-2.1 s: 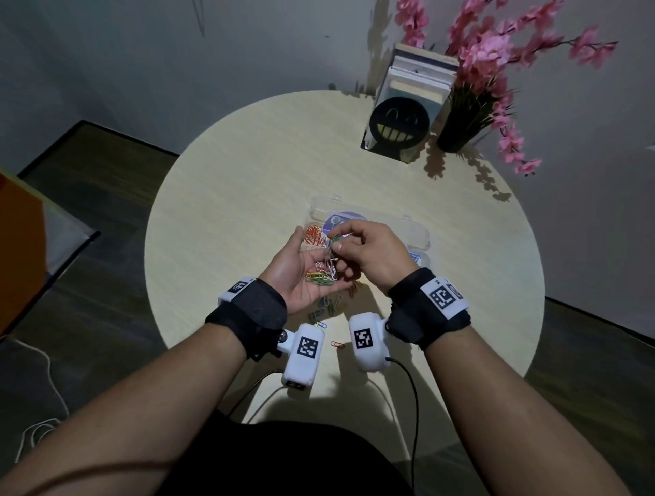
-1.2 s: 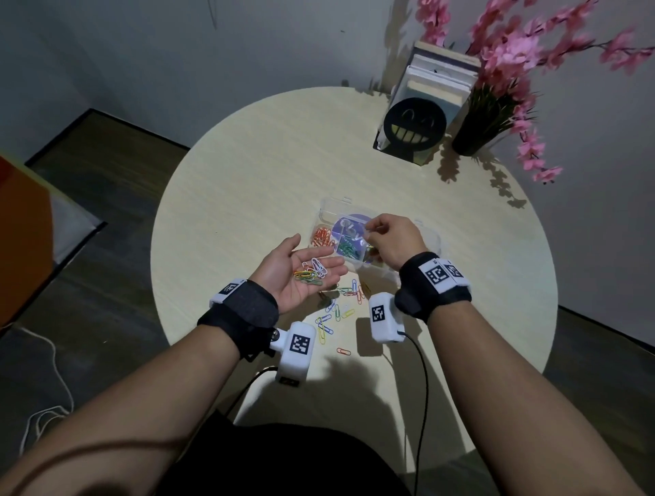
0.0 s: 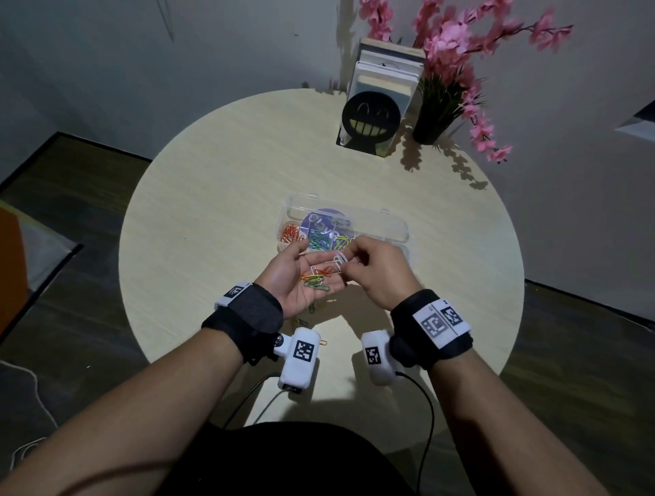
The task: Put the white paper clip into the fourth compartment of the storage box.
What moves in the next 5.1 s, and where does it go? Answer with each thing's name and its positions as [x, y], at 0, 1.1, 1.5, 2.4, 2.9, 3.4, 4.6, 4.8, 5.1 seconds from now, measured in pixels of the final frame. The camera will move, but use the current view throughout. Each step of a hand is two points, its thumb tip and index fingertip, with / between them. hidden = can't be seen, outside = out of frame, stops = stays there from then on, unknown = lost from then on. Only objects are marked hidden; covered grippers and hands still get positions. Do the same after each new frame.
bunch of colored paper clips: [318, 277] [318, 279] [313, 282] [257, 269] [264, 271] [254, 267] [309, 275] [310, 272] [312, 271]
left hand: [311, 242]/[342, 259] [316, 242]/[348, 254] [310, 248]/[339, 257] [250, 237]/[282, 242] [253, 237]/[277, 240] [246, 233]/[275, 238] [296, 228]/[340, 249] [301, 229]/[342, 254] [303, 229]/[339, 253]
right hand: [345, 268]/[342, 264] [328, 277]/[321, 265] [324, 281]/[323, 275] [295, 215]/[294, 213] [277, 263]/[278, 265] [289, 219]/[288, 220] [310, 275]/[308, 265] [322, 269]/[324, 269] [328, 266]/[330, 262]

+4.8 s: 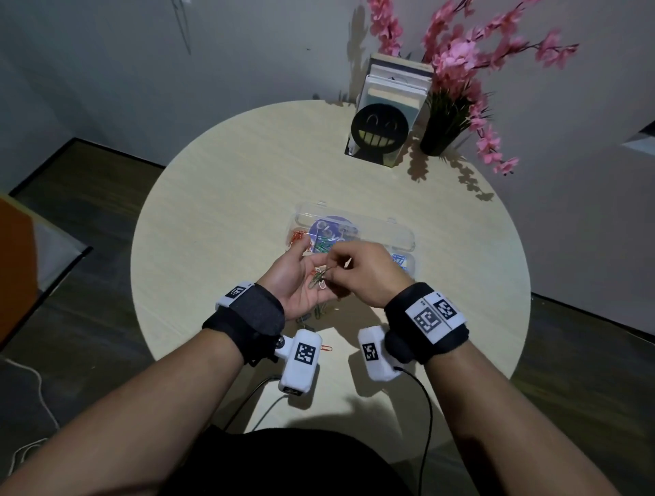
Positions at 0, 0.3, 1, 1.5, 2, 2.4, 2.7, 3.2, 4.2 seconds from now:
bunch of colored paper clips: [318, 277] [320, 276] [306, 274] [297, 267] hidden hidden hidden hidden hidden
white paper clip: hidden hidden hidden [293, 272] [303, 278] [298, 273] [303, 270] [327, 272] hidden
left hand: [311, 235]/[350, 260] [313, 234]/[347, 259] [298, 241]/[331, 255] [295, 261]/[314, 248] [303, 262]/[325, 253] [301, 254]/[323, 250] [304, 252]/[326, 246] [314, 258]/[339, 254] [302, 234]/[343, 250]
right hand: [330, 274]/[332, 274] [337, 271]/[339, 267] [308, 266]/[312, 267] [329, 231]/[330, 227] [316, 270]/[316, 269] [353, 243]/[354, 236] [316, 262]/[319, 261] [335, 276]/[336, 278] [316, 275]/[312, 269]

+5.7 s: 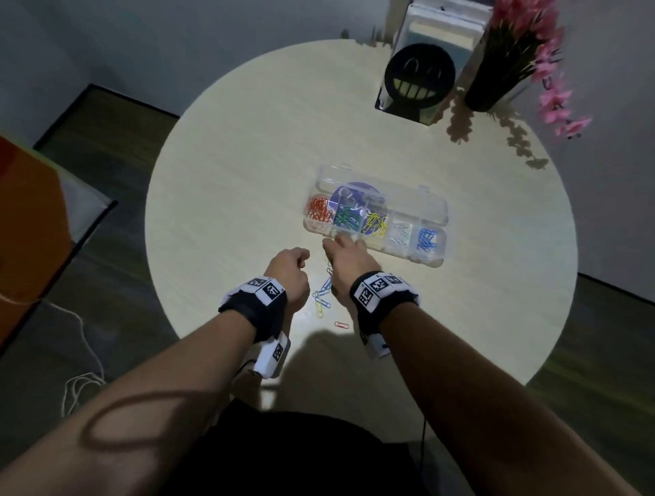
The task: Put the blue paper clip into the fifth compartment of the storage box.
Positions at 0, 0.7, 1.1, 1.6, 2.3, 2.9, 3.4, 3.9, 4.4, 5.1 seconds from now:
bunch of mixed paper clips: [324, 291] [335, 300] [336, 298] [333, 296] [328, 283] [327, 284] [302, 281] [283, 284] [285, 286] [292, 288]
left hand: [295, 273]/[307, 254] [321, 308]/[336, 288] [321, 334]/[323, 276] [334, 321]/[331, 281] [324, 289]/[331, 286] [321, 262]/[328, 273] [307, 261]/[314, 270] [286, 262]/[291, 271] [290, 267]/[296, 276] [296, 262]/[303, 275]
right hand: [344, 274]/[328, 249] [346, 324]/[345, 289] [354, 287]/[345, 255] [339, 319]/[333, 279] [330, 289]/[326, 281] [345, 285]/[340, 279] [346, 255]/[339, 249] [325, 322]/[327, 286] [331, 295]/[321, 284] [325, 289]/[328, 283]

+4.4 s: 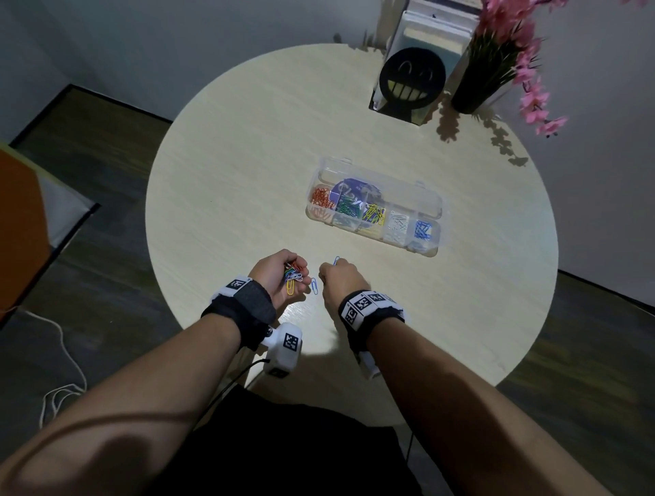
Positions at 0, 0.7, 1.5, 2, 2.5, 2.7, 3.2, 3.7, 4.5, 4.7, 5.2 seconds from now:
bunch of mixed paper clips: [293, 276] [299, 277] [276, 273] [286, 279] [278, 279] [285, 280] [301, 275] [319, 279] [328, 271] [330, 269] [331, 248]
left hand: [296, 257]/[303, 266] [302, 253]/[310, 264] [282, 253]/[287, 261] [289, 251]/[298, 267] [279, 254]/[288, 270] [288, 256]/[296, 272] [309, 252]/[308, 268] [334, 289]/[326, 295] [333, 303]/[335, 296] [341, 278]/[343, 284] [338, 234]/[335, 235]
right hand: [335, 285]/[325, 275] [330, 278]/[334, 272] [331, 267]/[333, 268] [307, 260]/[308, 263] [313, 290]/[316, 293] [302, 280]/[307, 282] [342, 303]/[339, 284] [353, 298]/[351, 294] [359, 301]/[359, 301] [365, 283]/[368, 287] [357, 231]/[365, 233]

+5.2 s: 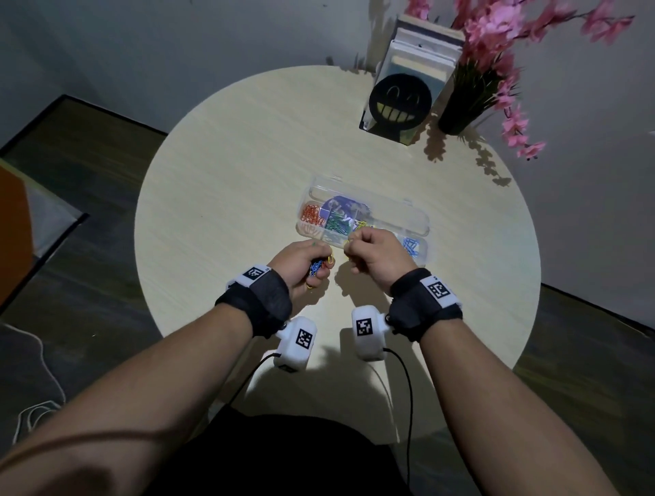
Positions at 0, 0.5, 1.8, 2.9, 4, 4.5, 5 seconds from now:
bunch of mixed paper clips: [319, 266] [305, 229] [305, 240] [293, 228] stops
left hand: [327, 252]/[323, 253] [325, 232]/[322, 233] [302, 215]/[324, 221] [287, 206]/[310, 206] [294, 207]/[318, 206] stops
right hand: [346, 249]/[353, 252] [369, 220]/[372, 223] [361, 212]/[362, 211] [313, 216]/[318, 220] [305, 238]/[306, 247] [345, 206]/[343, 211] [375, 223]/[366, 218]

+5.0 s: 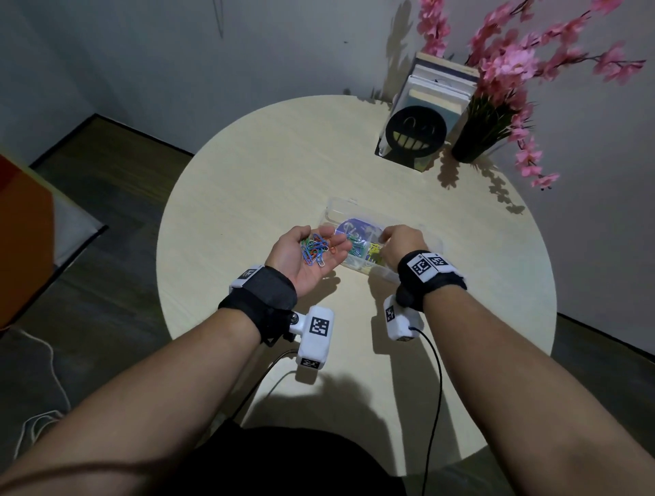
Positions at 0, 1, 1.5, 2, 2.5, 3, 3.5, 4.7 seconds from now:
bunch of mixed paper clips: [313, 250] [325, 258] [326, 256] [336, 254] [326, 253] [317, 254] [314, 252] [321, 250]
left hand: [311, 230]/[335, 230] [330, 234]/[353, 234] [323, 235]/[354, 234] [336, 233]/[361, 235] [323, 233]/[348, 231] [314, 237]/[335, 233] [311, 235]/[333, 231] [316, 234]/[339, 230]
right hand: [390, 247]/[382, 242] [334, 253]/[332, 238] [342, 252]/[344, 251] [436, 253]/[428, 251] [389, 256]/[385, 254] [373, 245]/[372, 242] [368, 252]/[372, 257] [383, 238]/[382, 244]

